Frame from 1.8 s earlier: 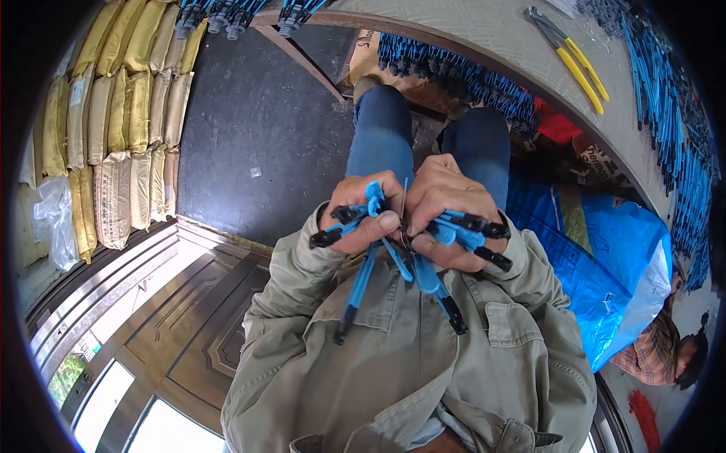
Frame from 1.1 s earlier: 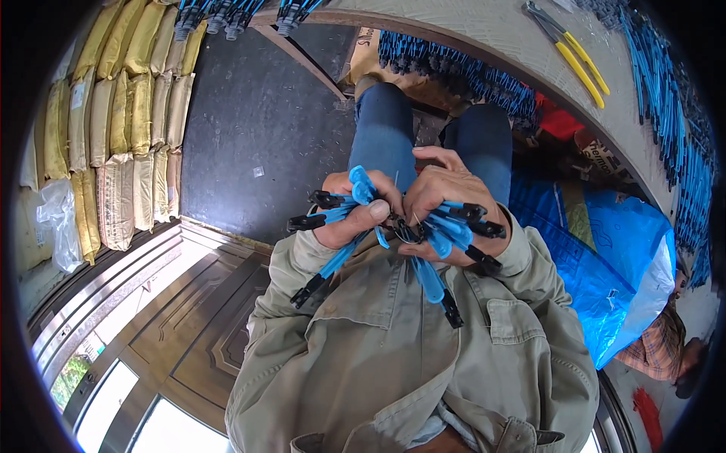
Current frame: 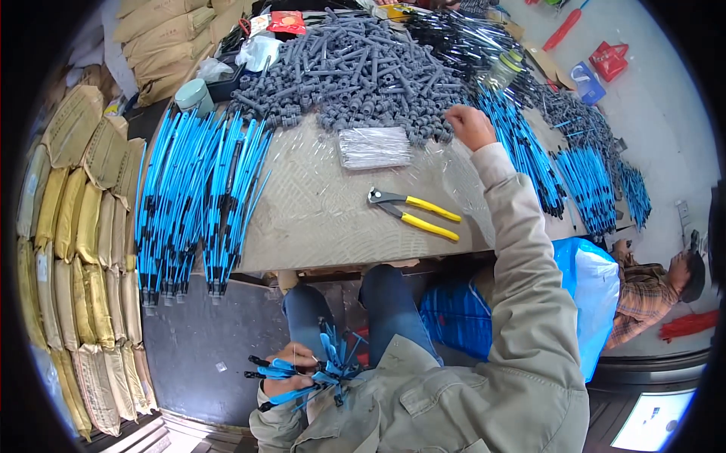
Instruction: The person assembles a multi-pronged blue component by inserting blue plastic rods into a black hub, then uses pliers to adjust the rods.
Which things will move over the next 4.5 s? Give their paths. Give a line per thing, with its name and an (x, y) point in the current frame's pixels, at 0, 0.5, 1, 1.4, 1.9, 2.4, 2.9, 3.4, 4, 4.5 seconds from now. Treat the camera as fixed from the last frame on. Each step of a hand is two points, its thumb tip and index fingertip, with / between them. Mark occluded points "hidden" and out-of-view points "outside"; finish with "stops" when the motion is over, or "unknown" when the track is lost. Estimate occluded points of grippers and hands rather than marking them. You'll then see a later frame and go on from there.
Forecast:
blue umbrella rib assembly: (318, 368) (325, 367) (364, 384) (363, 399) (364, 388) (369, 403) (368, 399) (361, 402) (323, 394) (330, 379)
grey plastic notched hub tube: hidden hidden (353, 351) (356, 398) (357, 382) (367, 396) (365, 391) (362, 392) (321, 383) (326, 369)
left hand: (312, 384)/(311, 363) (320, 382)/(320, 360) (363, 395)/(364, 373) (362, 404)/(360, 383) (360, 398)/(358, 378) (368, 409)/(366, 387) (365, 401)/(350, 386) (358, 403)/(347, 391) (316, 386)/(309, 363) (314, 371)/(299, 342)
right hand: (444, 120)/(444, 118) (416, 101)/(426, 100) (378, 312)/(364, 315) (377, 370)/(357, 376) (404, 359)/(357, 322) (376, 401)/(362, 375) (371, 390)/(364, 383) (367, 389)/(358, 383) (348, 399)/(337, 378) (352, 389)/(341, 367)

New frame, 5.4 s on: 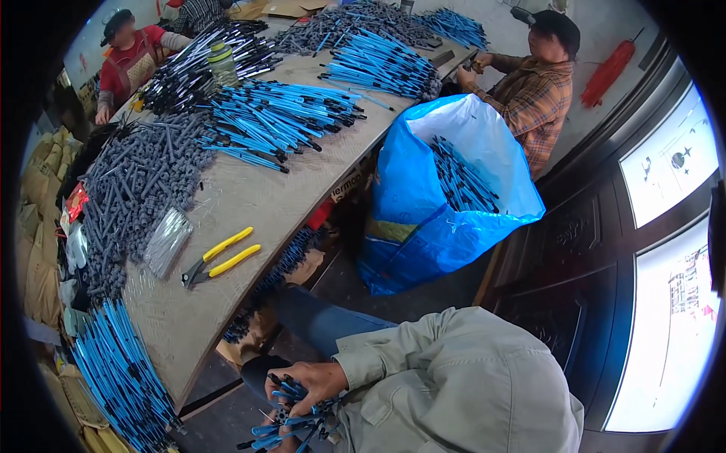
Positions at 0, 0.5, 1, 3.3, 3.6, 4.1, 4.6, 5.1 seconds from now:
blue umbrella rib assembly: (289, 416) (289, 421) (298, 415) (325, 435) (324, 434) (327, 432) (317, 428) (248, 412)
grey plastic notched hub tube: (281, 413) (280, 417) (292, 408) (317, 423) (316, 421) (322, 426) (311, 423) (246, 402)
left hand: (278, 421)/(266, 411) (279, 424)/(272, 414) (296, 420)/(290, 408) (320, 438)/(310, 433) (319, 435)/(309, 432) (318, 434)/(308, 433) (312, 427)/(308, 419) outside
right hand: (297, 420)/(271, 395) (296, 422)/(269, 392) (307, 414)/(291, 399) (332, 426)/(306, 421) (333, 426)/(305, 421) (333, 426)/(311, 420) (309, 425)/(289, 418) (253, 415)/(239, 397)

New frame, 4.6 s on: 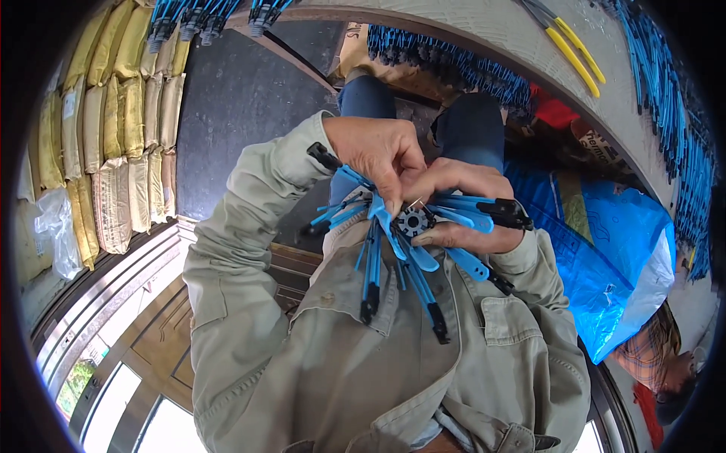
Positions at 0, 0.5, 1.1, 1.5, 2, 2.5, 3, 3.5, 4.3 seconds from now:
blue umbrella rib assembly: (408, 232) (397, 122) (407, 163) (404, 173) (389, 232) (388, 239) (395, 216) (399, 178) (387, 209)
grey plastic notched hub tube: (414, 221) (418, 115) (412, 158) (423, 179) (388, 226) (383, 233) (391, 212) (392, 182) (378, 209)
yellow-handled pliers: (564, 40) (564, 40) (564, 40) (564, 40) (564, 40) (564, 40) (564, 40) (549, 19) (470, 173)
left hand: (397, 219)/(398, 205) (214, 166)/(226, 123) (392, 179)/(394, 140) (402, 200)/(403, 160) (396, 269)/(399, 208) (408, 250)/(401, 212) (419, 218)/(409, 191) (419, 195)/(412, 172) (418, 235)/(406, 194)
right hand: (427, 228)/(417, 190) (400, 133)/(418, 99) (399, 184)/(421, 151) (404, 204)/(427, 166) (407, 238)/(408, 231) (398, 243)/(404, 230) (410, 219)/(408, 210) (552, 37)/(572, 44) (470, 143)/(464, 148)

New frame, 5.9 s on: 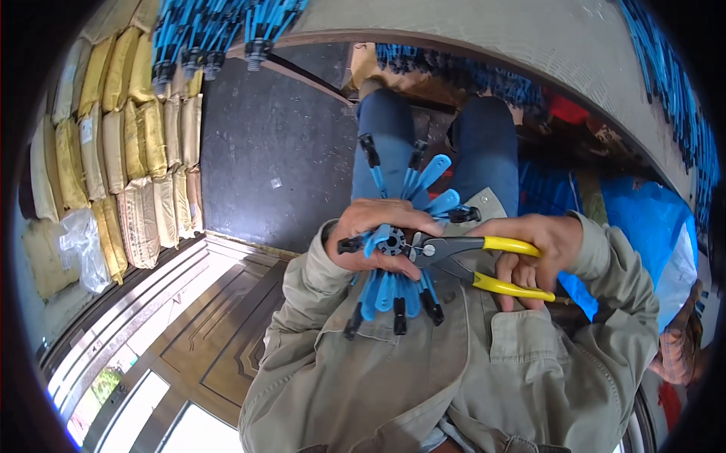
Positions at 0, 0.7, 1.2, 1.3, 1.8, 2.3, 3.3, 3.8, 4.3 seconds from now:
blue umbrella rib assembly: (397, 243) (398, 232) (399, 221) (402, 217) (412, 215) (403, 205) (411, 218) (381, 173) (363, 65)
grey plastic notched hub tube: (391, 241) (392, 230) (393, 221) (395, 217) (410, 218) (397, 210) (403, 222) (377, 189) (327, 51)
yellow-handled pliers: (476, 260) (469, 237) (459, 213) (458, 210) (475, 243) (459, 239) (478, 223) (557, 49) (566, 22)
left hand: (413, 292)/(431, 224) (422, 277)/(426, 212) (427, 254)/(415, 200) (430, 250)/(416, 199) (426, 265)/(429, 208) (415, 262)/(421, 211) (426, 267)/(429, 215) (378, 211)/(379, 165) (335, 78)/(272, 34)
right hand: (511, 269)/(471, 275) (500, 278)/(474, 233) (489, 225)/(473, 199) (477, 224)/(468, 200) (506, 271)/(499, 271) (481, 271)/(484, 272) (511, 249)/(502, 223) (562, 91)/(574, 66) (395, 186)/(399, 72)

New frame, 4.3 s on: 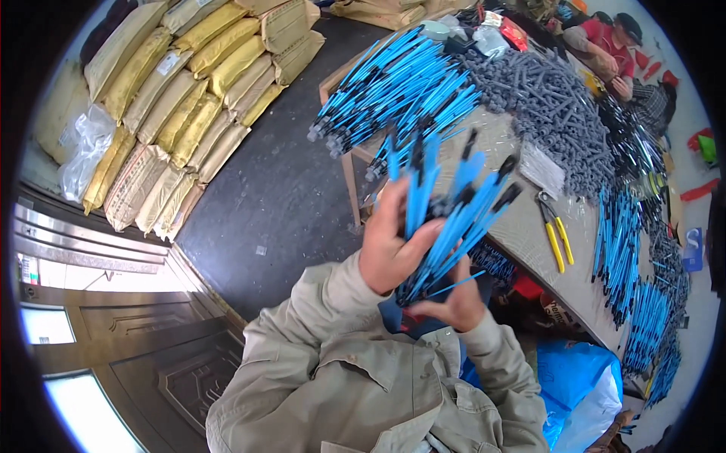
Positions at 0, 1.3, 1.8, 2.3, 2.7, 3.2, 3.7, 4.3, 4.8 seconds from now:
blue umbrella rib assembly: (437, 221) (426, 119) stops
grey plastic notched hub tube: (438, 208) (374, 162) (374, 162) hidden hidden hidden hidden hidden hidden
small bunch of loose blue ribs: hidden hidden hidden hidden (617, 238) (576, 217) (565, 204) (523, 264) (500, 230)
left hand: (440, 229)/(424, 180) (388, 182)/(313, 117) (345, 185)/(276, 130) (380, 241)/(361, 195) (458, 298)/(464, 296) (460, 308)/(464, 304) (458, 313)/(461, 312) (513, 222)/(517, 216) (488, 185)/(486, 182)
right hand: (417, 301)/(454, 236) (437, 117)/(434, 157) (443, 124)/(429, 162) (574, 186)/(555, 197) (608, 230)/(613, 235) (585, 222)/(587, 225) (569, 216)/(567, 220) (515, 282)/(530, 277) (550, 238)/(561, 229)

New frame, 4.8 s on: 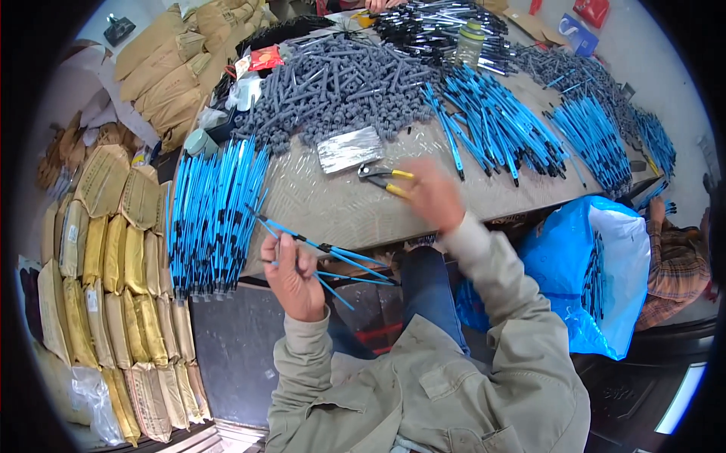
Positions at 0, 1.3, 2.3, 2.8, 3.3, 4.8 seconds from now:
small bunch of loose blue ribs: (318, 258) (318, 270) (334, 281) (298, 247) (322, 298) (328, 268)
single blue rib with black joints: hidden hidden (408, 101) (332, 225) (311, 280) hidden
left hand: (280, 239)/(282, 235) (290, 252)/(298, 246) (333, 267)/(352, 257) (316, 237)/(313, 218) (276, 280)/(283, 264) (309, 247)/(304, 227)
right hand: (399, 196)/(402, 178) (436, 152)/(432, 145) (397, 79)/(403, 80) (377, 254)/(382, 254) (447, 159)/(446, 152) (477, 101)/(484, 96)

